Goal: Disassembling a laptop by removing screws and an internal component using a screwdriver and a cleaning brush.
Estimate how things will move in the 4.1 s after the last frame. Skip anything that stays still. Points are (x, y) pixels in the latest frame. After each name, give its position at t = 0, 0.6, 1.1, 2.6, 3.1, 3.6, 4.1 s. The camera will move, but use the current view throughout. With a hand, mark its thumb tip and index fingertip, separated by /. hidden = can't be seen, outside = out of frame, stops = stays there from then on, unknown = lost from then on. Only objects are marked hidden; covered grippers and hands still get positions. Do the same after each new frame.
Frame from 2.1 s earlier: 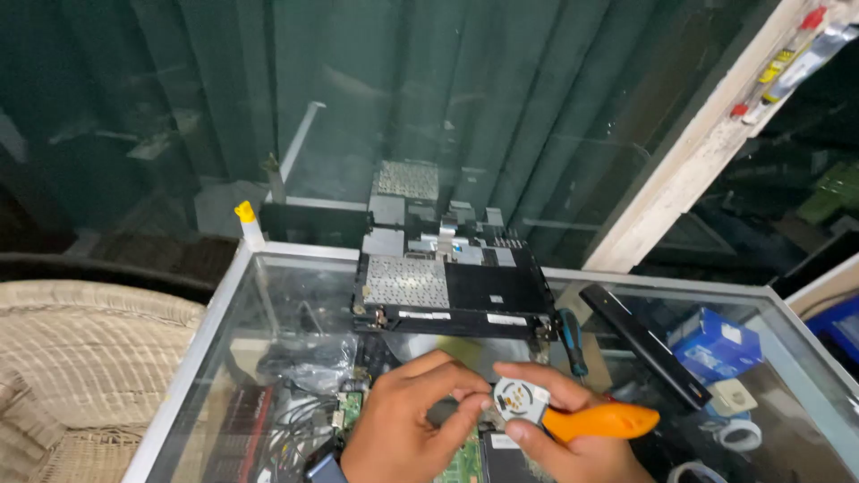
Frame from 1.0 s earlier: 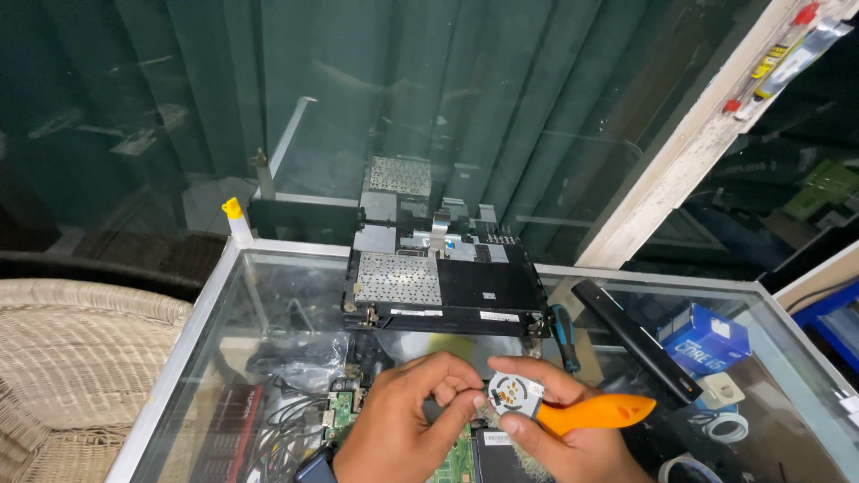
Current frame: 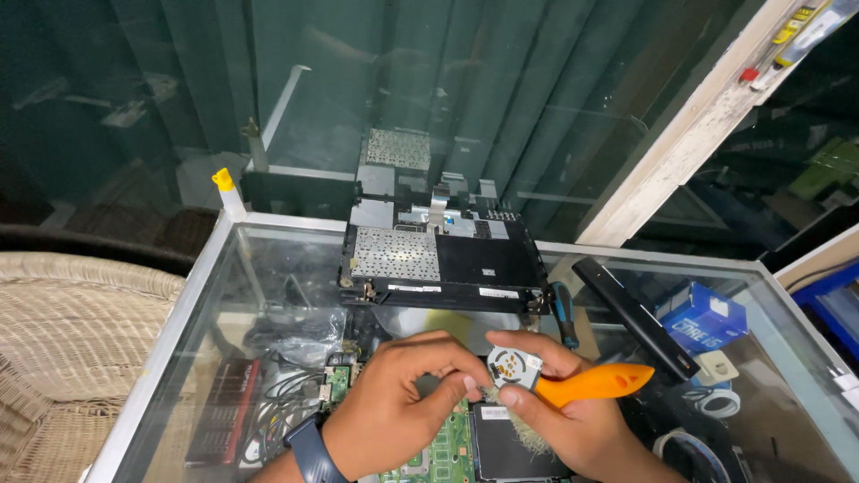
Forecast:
left hand: (466, 373)/(489, 387) (472, 377)/(485, 376) (475, 375)/(481, 377) (476, 367)/(474, 369) (476, 376)/(489, 383) (478, 371)/(487, 365) (474, 367)/(483, 370)

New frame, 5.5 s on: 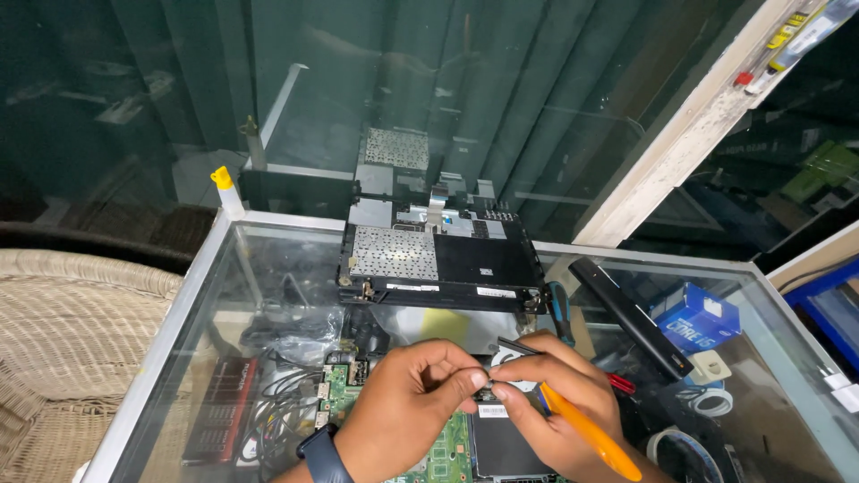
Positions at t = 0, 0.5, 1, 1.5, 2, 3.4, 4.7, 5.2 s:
orange-handled cleaning brush: (577, 421) (569, 418) (568, 409) (569, 422) (565, 408) (570, 382) (576, 391) (573, 381)
left hand: (483, 373)/(483, 385) (485, 374)/(486, 385) (478, 376)/(487, 382) (483, 382)/(483, 395) (474, 381)/(482, 379) (483, 386)/(493, 375) (479, 380)/(502, 376) (489, 392)/(504, 380)

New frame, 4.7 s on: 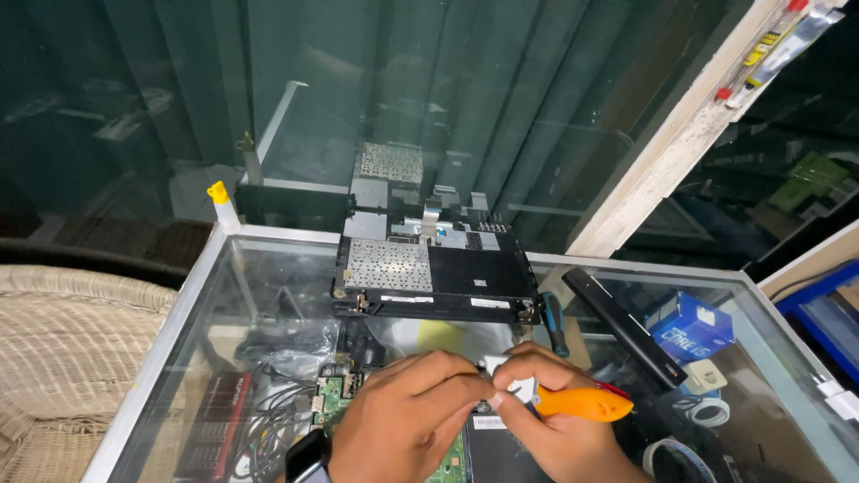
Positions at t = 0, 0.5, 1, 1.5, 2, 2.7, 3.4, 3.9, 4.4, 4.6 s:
orange-handled cleaning brush: (572, 402) (568, 392) (571, 400) (581, 405) (575, 415) (571, 432) stops
left hand: (473, 392)/(496, 387) (484, 405)/(498, 392) (473, 387)/(479, 377) (472, 381)/(471, 379) (469, 382)/(471, 384) (471, 386)/(469, 397) (472, 379)/(470, 388) stops
right hand: (492, 391)/(494, 384) (494, 400)/(495, 392) (497, 392)/(488, 376) (505, 385)/(488, 361) (500, 391)/(485, 366) (499, 393)/(485, 365) (499, 394)/(485, 359) stops

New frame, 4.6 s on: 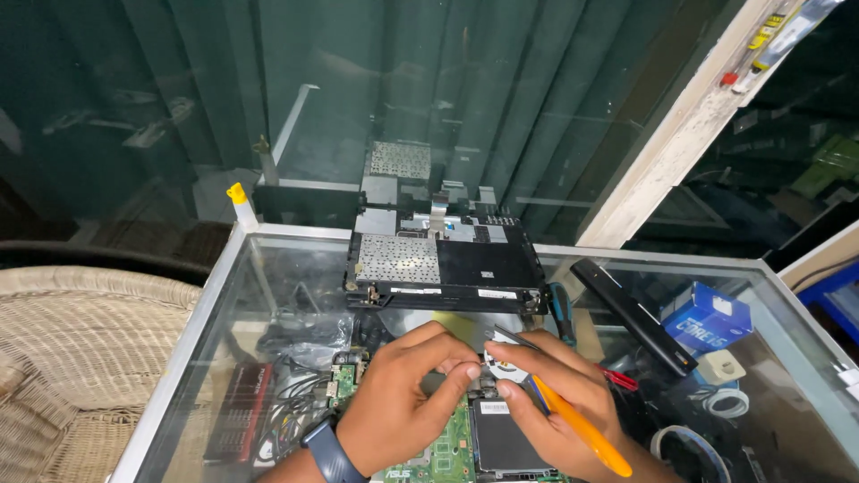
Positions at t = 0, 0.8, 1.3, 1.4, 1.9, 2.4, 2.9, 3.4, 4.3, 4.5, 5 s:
orange-handled cleaning brush: (573, 420) (572, 409) (572, 410) (573, 411) (567, 406) (565, 405) (568, 407) (566, 406) stops

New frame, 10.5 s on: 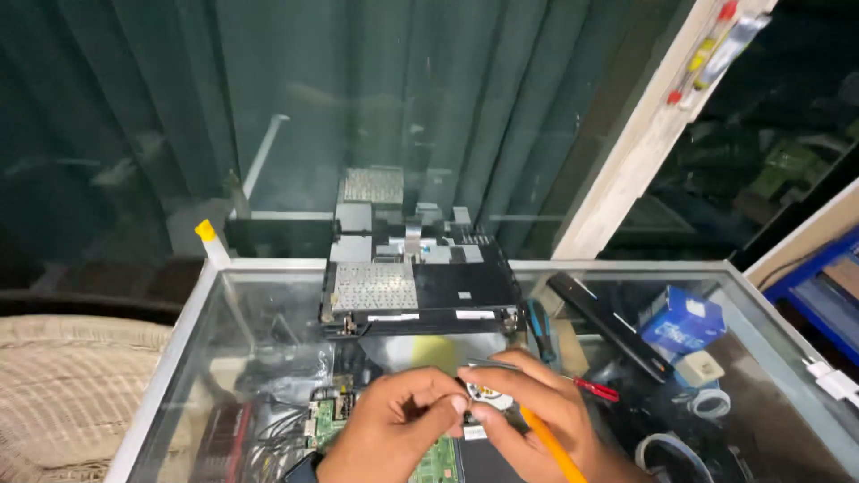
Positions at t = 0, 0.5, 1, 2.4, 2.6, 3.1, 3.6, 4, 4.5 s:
small silver laptop cooling fan: (489, 390) (496, 398) (490, 390) (492, 393) (495, 398) (491, 392) (488, 387) (501, 380) (504, 375)
orange-handled cleaning brush: (552, 444) (551, 433) (561, 439) (559, 433) (562, 429) (556, 431) (548, 427) (565, 426) (566, 426)
left hand: (463, 399)/(467, 413) (473, 413)/(475, 418) (473, 413)/(478, 413) (473, 416)/(483, 401) (469, 419)/(473, 403) (462, 410)/(459, 394) (458, 407)/(459, 401) (453, 406)/(460, 393) (454, 402)/(459, 385)
right hand: (476, 405)/(466, 371) (484, 404)/(470, 382) (480, 410)/(466, 395) (484, 409)/(467, 400) (486, 407)/(466, 386) (482, 407)/(468, 374) (480, 414)/(466, 368) (494, 400)/(481, 359) (500, 393)/(488, 351)

